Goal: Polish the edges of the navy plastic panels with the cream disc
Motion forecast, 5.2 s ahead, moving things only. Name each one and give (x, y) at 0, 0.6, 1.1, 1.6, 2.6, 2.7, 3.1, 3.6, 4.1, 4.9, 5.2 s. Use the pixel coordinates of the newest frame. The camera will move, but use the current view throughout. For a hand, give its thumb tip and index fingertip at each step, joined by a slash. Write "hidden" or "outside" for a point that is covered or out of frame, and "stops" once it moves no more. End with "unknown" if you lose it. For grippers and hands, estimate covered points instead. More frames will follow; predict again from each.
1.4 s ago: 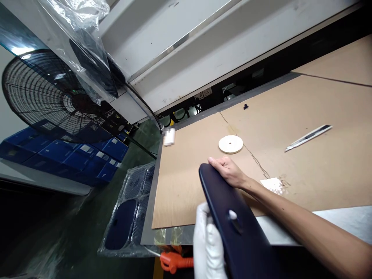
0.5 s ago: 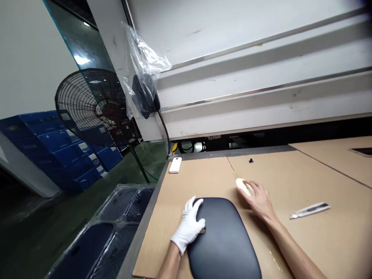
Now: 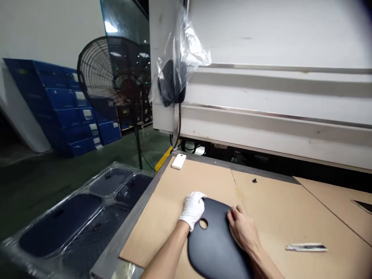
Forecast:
cream polishing disc: (237, 222) (227, 226) (220, 251) (236, 238) (232, 247) (214, 259) (214, 253) (216, 247) (235, 238) (238, 233) (235, 226)
right hand: (226, 213)/(227, 222) (219, 220)/(222, 226) (213, 226)/(217, 231) (225, 223)/(227, 228) (218, 231)/(220, 237) (207, 244)/(208, 250) (210, 235)/(211, 241) (211, 222)/(213, 227) (225, 221)/(227, 227) (224, 215)/(227, 223) (223, 213)/(226, 220)

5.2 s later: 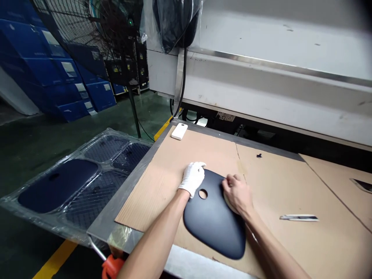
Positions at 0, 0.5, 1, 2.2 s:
navy plastic panel with round hole: (214, 213) (213, 215) (211, 216) (212, 205)
cream polishing disc: (232, 198) (231, 211) hidden (247, 184)
right hand: (223, 185)/(224, 192) (222, 190)/(223, 196) (215, 187)/(217, 192) (259, 175)/(255, 173)

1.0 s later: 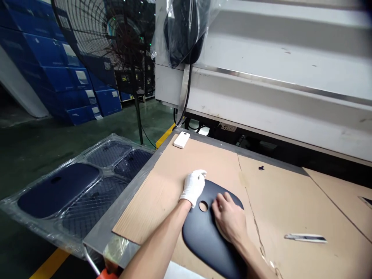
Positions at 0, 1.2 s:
navy plastic panel with round hole: (214, 229) (214, 217)
right hand: (218, 198)/(220, 203) (263, 186)/(259, 184)

